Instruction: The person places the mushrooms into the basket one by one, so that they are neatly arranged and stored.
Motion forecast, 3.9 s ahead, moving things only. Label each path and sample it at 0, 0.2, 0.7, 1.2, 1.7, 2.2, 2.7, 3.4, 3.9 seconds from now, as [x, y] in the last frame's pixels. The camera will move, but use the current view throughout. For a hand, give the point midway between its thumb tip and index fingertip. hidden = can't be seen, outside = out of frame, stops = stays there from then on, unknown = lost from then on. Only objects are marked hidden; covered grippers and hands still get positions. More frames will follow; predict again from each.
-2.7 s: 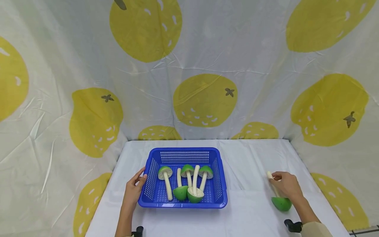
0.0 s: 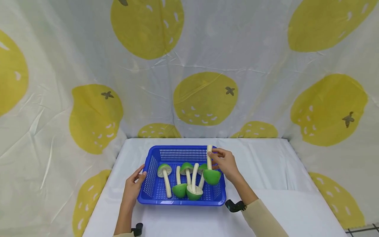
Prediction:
green-capped mushroom with white stem: [211, 169] [205, 169] [193, 170] [182, 172] [173, 176] [166, 179] [163, 182] [160, 184] [158, 185]
right hand: [213, 152] [207, 152] [195, 154] [183, 158] [175, 162] [168, 166] [165, 169] [162, 172] [163, 175]

